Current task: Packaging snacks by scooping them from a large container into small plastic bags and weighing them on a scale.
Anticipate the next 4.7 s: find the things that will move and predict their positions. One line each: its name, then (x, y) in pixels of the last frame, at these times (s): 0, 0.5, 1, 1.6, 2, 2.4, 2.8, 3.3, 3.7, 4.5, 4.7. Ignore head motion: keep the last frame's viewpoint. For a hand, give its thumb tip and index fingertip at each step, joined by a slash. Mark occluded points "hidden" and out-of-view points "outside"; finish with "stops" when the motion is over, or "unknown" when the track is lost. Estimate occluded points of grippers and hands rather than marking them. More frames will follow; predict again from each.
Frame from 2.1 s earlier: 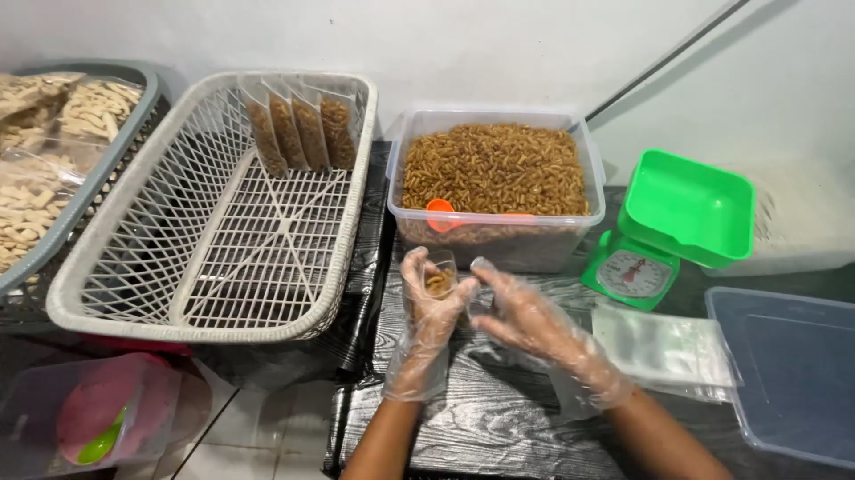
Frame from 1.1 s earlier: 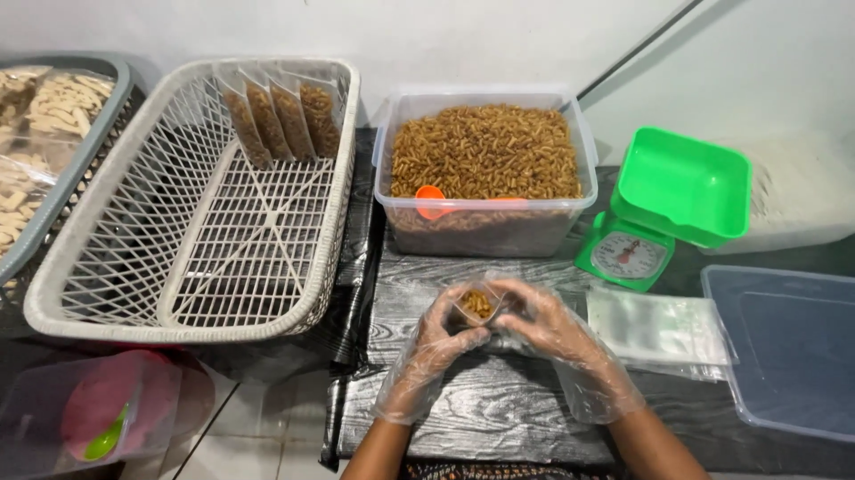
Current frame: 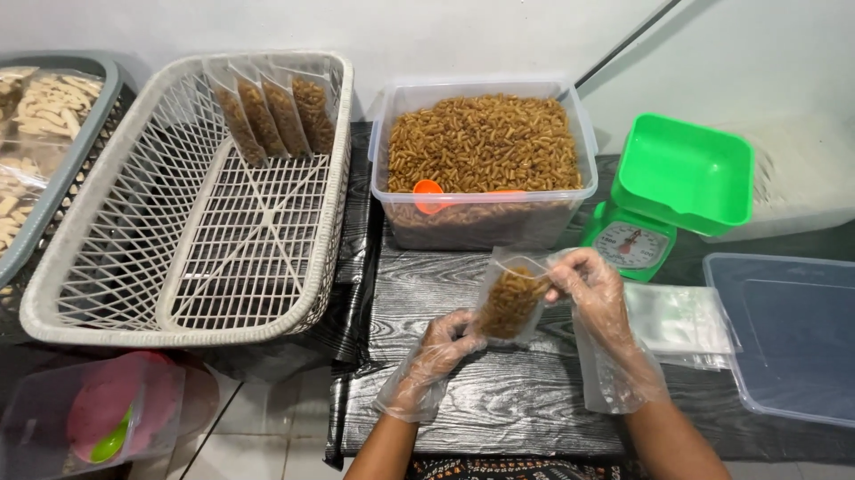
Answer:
clear plastic bag filled with brown snacks: (509, 301) (495, 283) (492, 282) (734, 120) (703, 152) (691, 186) (691, 184) (689, 183) (723, 163) (498, 325) (484, 318)
left hand: (490, 337)/(489, 312) (453, 302)/(454, 298) (448, 300)/(442, 302) (461, 311)/(456, 303) (462, 310)/(456, 300) (460, 310)/(455, 300) (460, 309)/(455, 300) (459, 308)/(456, 300) (463, 311)/(457, 300) (474, 336)/(491, 290) (494, 326)/(492, 306)
right hand: (554, 268)/(558, 270) (552, 267)/(557, 271) (547, 273)/(549, 279) outside (784, 151)/(785, 154) (736, 215)/(744, 210) (746, 226)/(754, 204) (725, 210)/(729, 204) (826, 144)/(826, 142) (521, 300)/(524, 298) (508, 307)/(513, 304)

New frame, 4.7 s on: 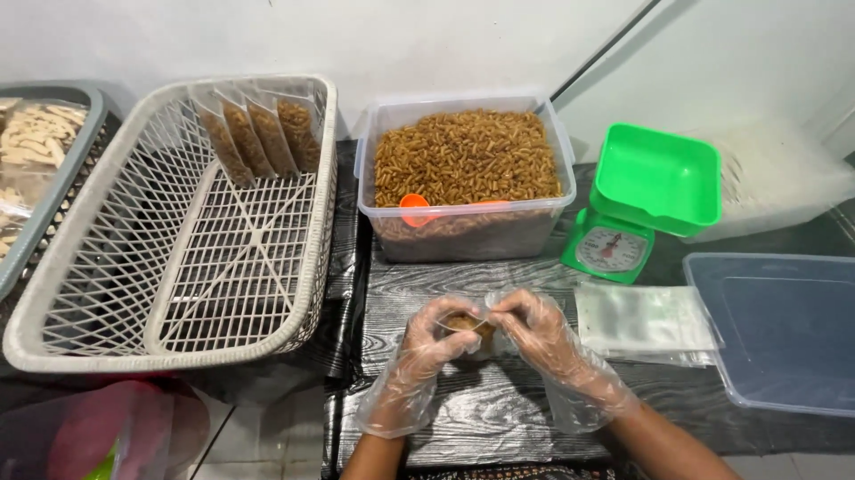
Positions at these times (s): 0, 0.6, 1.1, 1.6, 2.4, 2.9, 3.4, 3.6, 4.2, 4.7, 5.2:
clear plastic bag filled with brown snacks: (469, 328) (477, 338) (475, 335) (470, 337) (470, 336) (473, 337) (474, 337) (476, 335) (478, 338) (481, 344) (475, 330)
left hand: (478, 335)/(475, 315) (478, 333)/(478, 329) (465, 328)/(467, 317) (449, 322)/(450, 330) (449, 324)/(454, 325) (461, 323)/(461, 325) (460, 323)/(462, 325) (463, 325)/(464, 323) (467, 327)/(465, 329) (474, 325)/(476, 322) (487, 341)/(471, 293)
right hand: (492, 316)/(497, 313) (488, 324)/(491, 330) (483, 318)/(479, 321) (482, 319)/(486, 321) (485, 319)/(486, 323) (483, 321)/(483, 324) (483, 322)/(483, 323) (483, 320)/(484, 322) (483, 321)/(485, 325) (484, 319)/(488, 326) (490, 306)/(487, 310)

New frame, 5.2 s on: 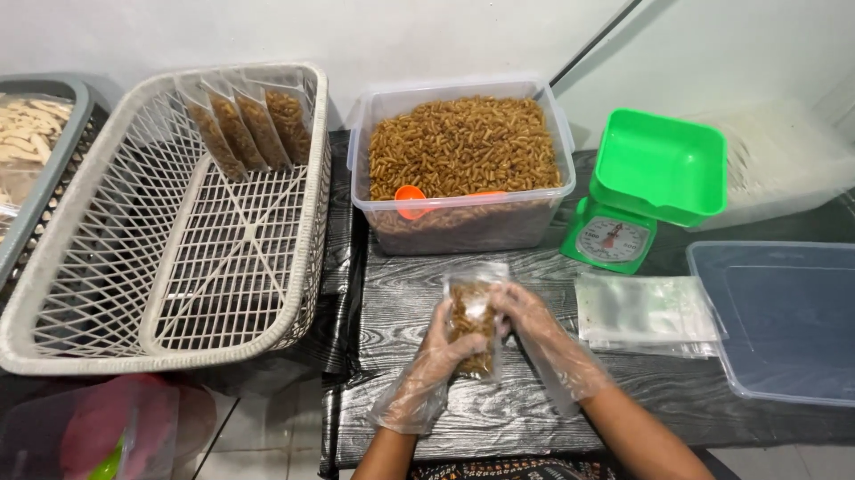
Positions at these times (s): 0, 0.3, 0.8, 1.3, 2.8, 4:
clear plastic bag filled with brown snacks: (474, 324) (471, 327) (480, 332) (493, 303) (494, 296) (496, 295)
left hand: (485, 338)/(469, 287) (462, 317)/(464, 292) (467, 316)/(477, 330) (445, 320)/(454, 318) (454, 315)/(452, 322) (454, 317)/(453, 325)
right hand: (489, 300)/(486, 303) (485, 313)/(465, 300) (467, 328)/(465, 293) (508, 288)/(504, 269) (501, 299)/(504, 263) (493, 294)/(504, 268)

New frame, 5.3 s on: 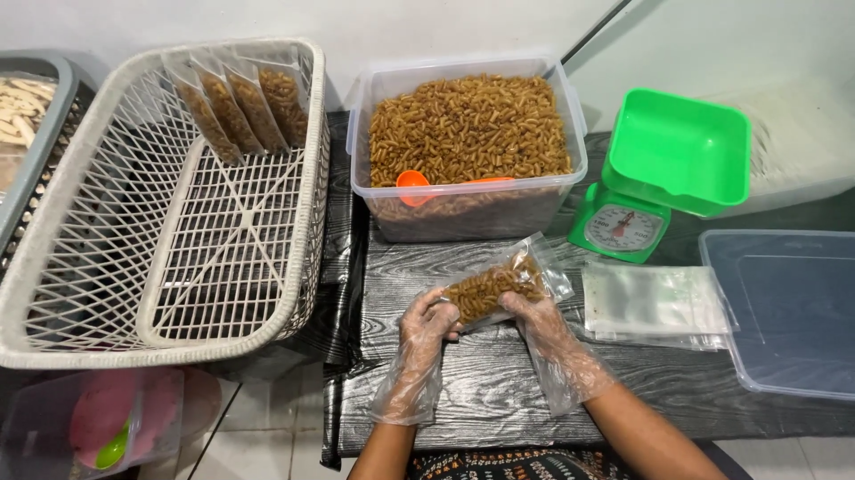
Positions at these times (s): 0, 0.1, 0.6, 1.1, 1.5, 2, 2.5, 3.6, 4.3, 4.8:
clear plastic bag filled with brown snacks: (498, 285) (498, 287) (499, 288) (492, 292) (487, 285) (170, 161) (79, 155) (142, 131) (178, 130) (178, 130)
left hand: (455, 308)/(443, 291) (454, 308)/(446, 298) (451, 306)/(449, 314) (447, 308)/(445, 310) (424, 309)/(422, 314) (131, 235)/(143, 231) (22, 268)/(11, 251) (65, 257)/(9, 231) (85, 228)/(68, 199) (511, 333)/(509, 284)
right hand: (486, 292)/(495, 268) (485, 289)/(493, 271) (491, 282)/(492, 276) (491, 284)/(491, 277) (506, 300)/(499, 266) (160, 145)/(249, 172) (83, 110)/(103, 122) (143, 105)/(146, 83) (539, 307)/(527, 283) (672, 315)/(689, 293)

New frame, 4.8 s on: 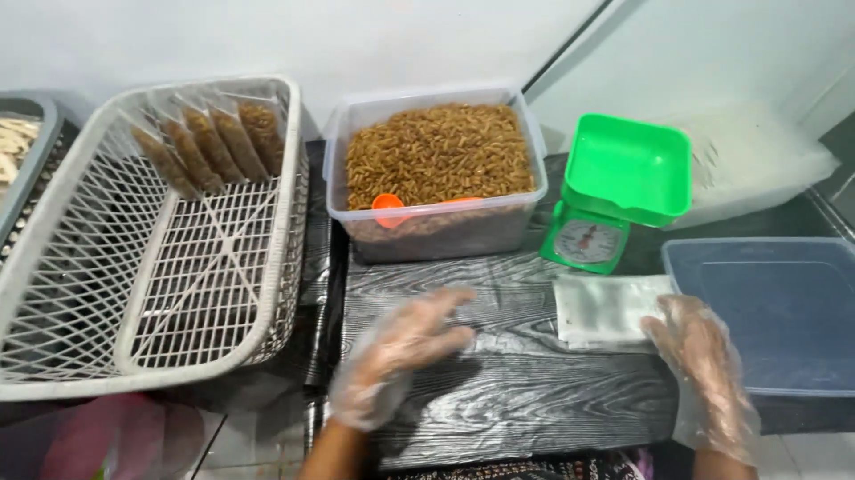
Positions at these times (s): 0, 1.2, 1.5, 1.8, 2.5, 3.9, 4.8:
clear plastic zip bag: (615, 307) (543, 302) (501, 310) (494, 316) (494, 329) (505, 347) (488, 351)
left hand: (474, 331)/(476, 288) (549, 352)/(505, 281) (528, 342)/(480, 273) (524, 351)/(486, 276) (530, 358)/(484, 287) (530, 386)/(518, 312) (491, 388)/(478, 315)
right hand: (646, 318)/(661, 298) (588, 310)/(597, 289) (543, 311)/(548, 292) (516, 323)/(521, 303) (517, 335)/(513, 320) (500, 340)/(509, 300) (512, 331)/(506, 330)

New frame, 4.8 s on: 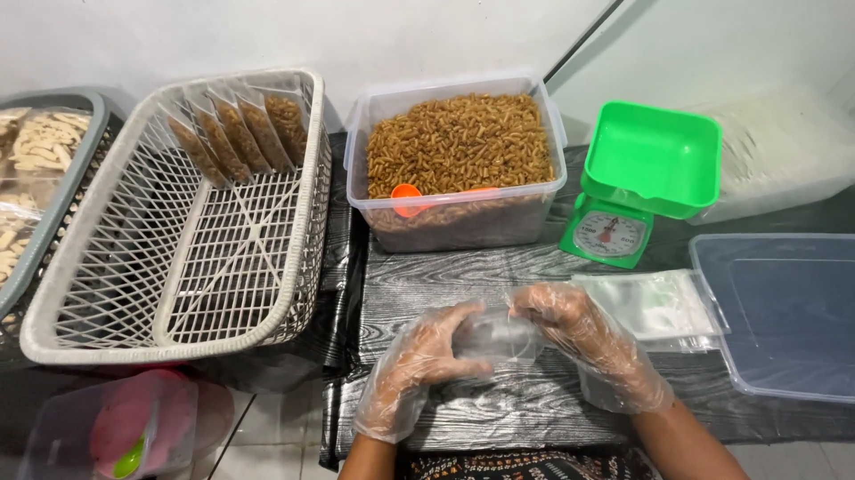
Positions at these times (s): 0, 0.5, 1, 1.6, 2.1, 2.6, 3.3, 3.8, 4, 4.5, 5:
clear plastic zip bag: (494, 336) (484, 321) (398, 261) (394, 247) (395, 249) (395, 247) (390, 227) (400, 210) stops
orange plastic scoop: (423, 200) (423, 200) (423, 200) (422, 199) (434, 176) (418, 185) (438, 180) (441, 154) (433, 136) (400, 161) (415, 148)
left hand: (496, 372)/(486, 302) (516, 342)/(502, 302) (446, 270)/(412, 236) (432, 243)/(380, 219) (429, 251)/(373, 221) (433, 252)/(376, 221) (430, 225)/(367, 199) (432, 211)/(376, 178) stops
right hand: (517, 315)/(511, 314) (497, 314)/(484, 299) (475, 199)/(476, 190) (462, 198)/(465, 177) (456, 167)/(463, 162) (427, 174)/(423, 173) (452, 140)/(455, 149) (469, 114)/(472, 119) (462, 95)/(467, 101) (416, 162)/(423, 159) (428, 151)/(429, 148)

